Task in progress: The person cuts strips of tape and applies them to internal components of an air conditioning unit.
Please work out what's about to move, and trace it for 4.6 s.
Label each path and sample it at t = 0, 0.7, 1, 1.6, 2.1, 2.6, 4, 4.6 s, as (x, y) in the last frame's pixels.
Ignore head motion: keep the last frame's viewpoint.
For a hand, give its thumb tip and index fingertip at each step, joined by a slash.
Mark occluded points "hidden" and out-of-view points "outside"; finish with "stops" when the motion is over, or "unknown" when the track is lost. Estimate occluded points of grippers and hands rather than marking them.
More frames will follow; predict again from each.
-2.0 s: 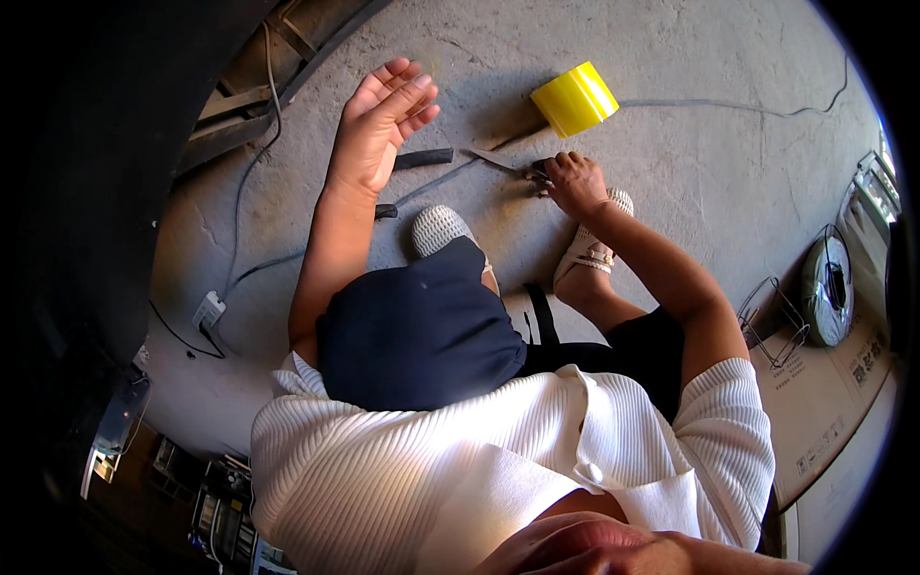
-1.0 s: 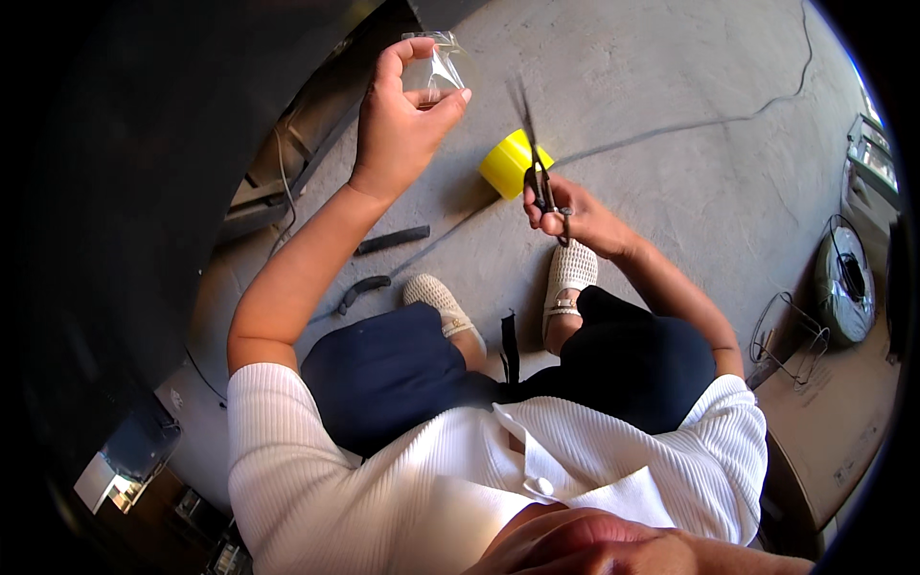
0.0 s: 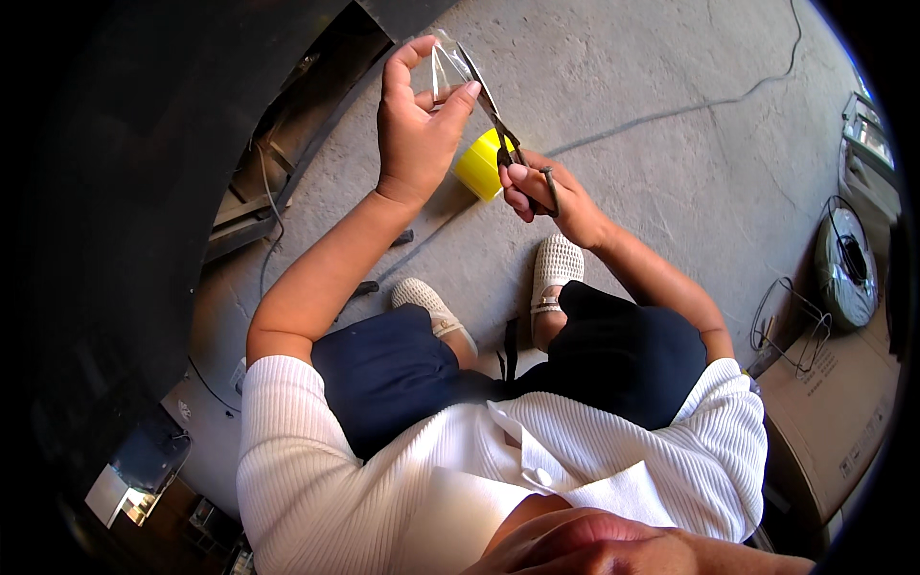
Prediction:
strip of clear tape: (446, 66) (446, 71) (440, 66) (451, 78) (447, 81) (448, 71) (414, 79) (418, 88)
left hand: (474, 89)/(438, 48) (473, 93)/(435, 49) (467, 91)/(428, 49) (479, 105)/(443, 59) (478, 107)/(438, 62) (475, 107)/(434, 58) (430, 110)/(401, 62) (436, 118)/(420, 66)
right hand: (510, 167)/(521, 195) (515, 164)/(508, 191) (519, 166)/(507, 190) (510, 158)/(514, 189) (510, 156)/(521, 191) (524, 145)/(512, 179) (535, 157)/(525, 203) (517, 158)/(517, 197)

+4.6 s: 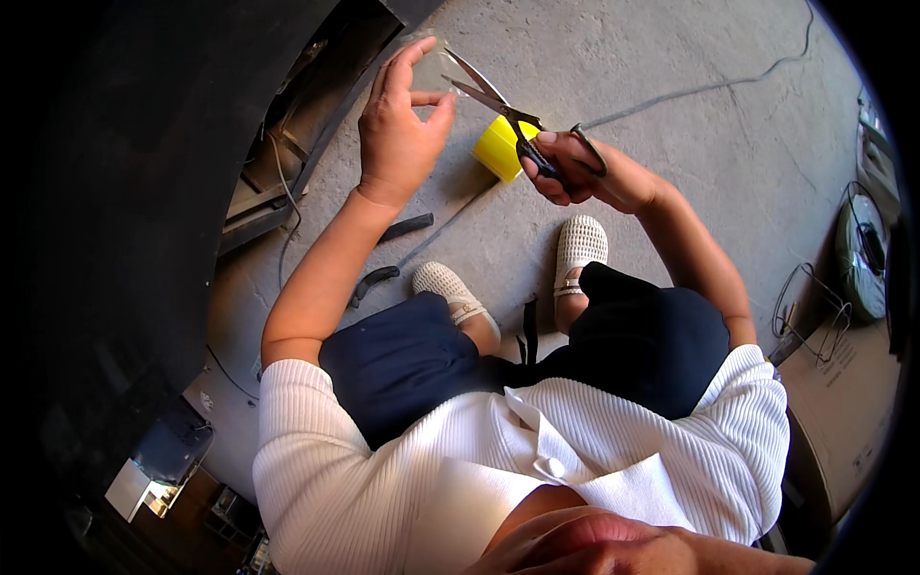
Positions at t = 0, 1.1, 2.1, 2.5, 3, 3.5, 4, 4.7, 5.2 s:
large metal scissors: (510, 114) (502, 99) (513, 97) (517, 104) (516, 102) (521, 99) (565, 100) (583, 111) (583, 111)
strip of clear tape: (431, 68) (457, 73) (475, 87) (471, 86) (479, 99) (474, 102) (464, 114) (392, 109) (361, 74)
left hand: (452, 98)/(432, 45) (486, 101)/(440, 54) (493, 122)/(466, 66) (490, 123)/(463, 65) (498, 136)/(477, 75) (489, 135)/(474, 79) (474, 139)/(453, 88) (364, 121)/(398, 108) (279, 122)/(339, 92)
right hand: (538, 136)/(539, 177) (510, 132)/(529, 166) (523, 123)/(542, 162) (518, 129)/(543, 162) (530, 123)/(537, 166) (530, 121)/(548, 156) (572, 119)/(594, 112) (406, 116)/(405, 105) (377, 81)/(378, 83)

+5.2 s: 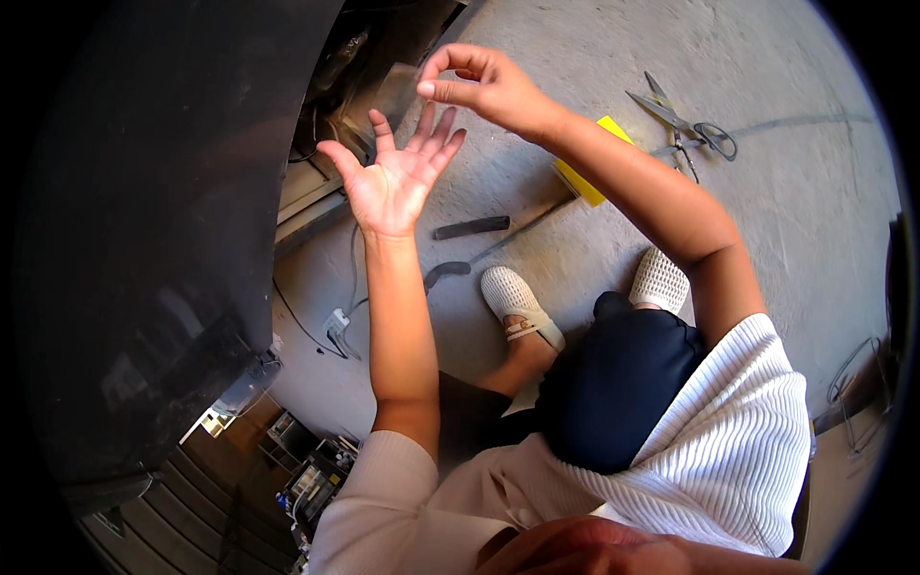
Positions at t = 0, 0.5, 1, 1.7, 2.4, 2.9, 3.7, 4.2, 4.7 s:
strip of clear tape: (404, 86) (409, 103) (395, 76) (372, 52) (363, 47) (362, 52) (379, 42) (377, 71) (354, 68)
left hand: (317, 147)/(384, 104) (392, 82)/(390, 77) (368, 86)/(361, 85) (356, 74)/(348, 71) (346, 44)/(353, 29) (351, 50)/(355, 48) (349, 51)/(363, 48) (366, 73)/(381, 63) (328, 76)/(335, 76)
right hand: (424, 96)/(428, 95) (427, 101)/(423, 86) (407, 76)/(418, 66) (395, 24)/(396, 34) (357, 22)/(362, 25) (369, 22)/(370, 21) (402, 21)/(404, 30) (384, 70)/(393, 66) (369, 48)/(364, 37)

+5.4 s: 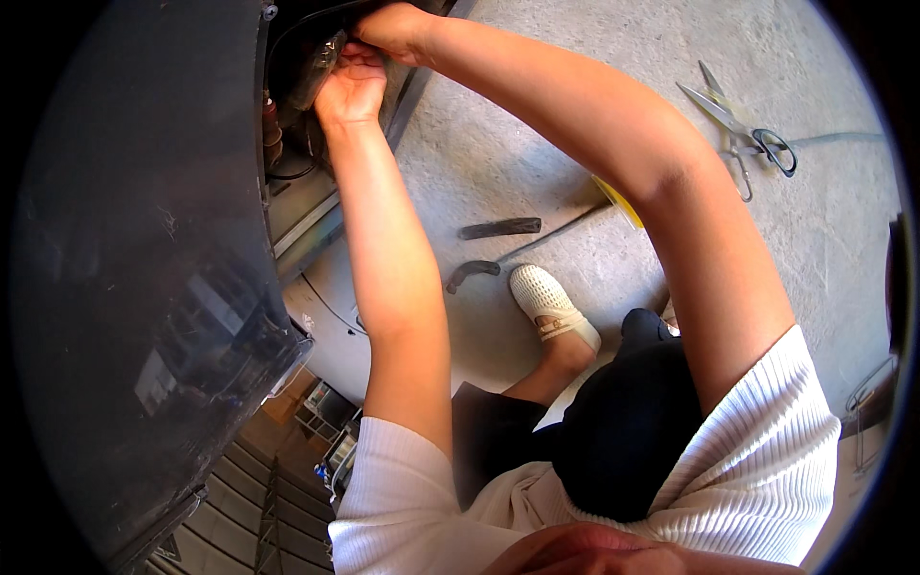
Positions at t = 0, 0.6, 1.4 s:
right hand: (334, 38)/(317, 36) (335, 39)/(321, 40) (347, 36)/(340, 49)

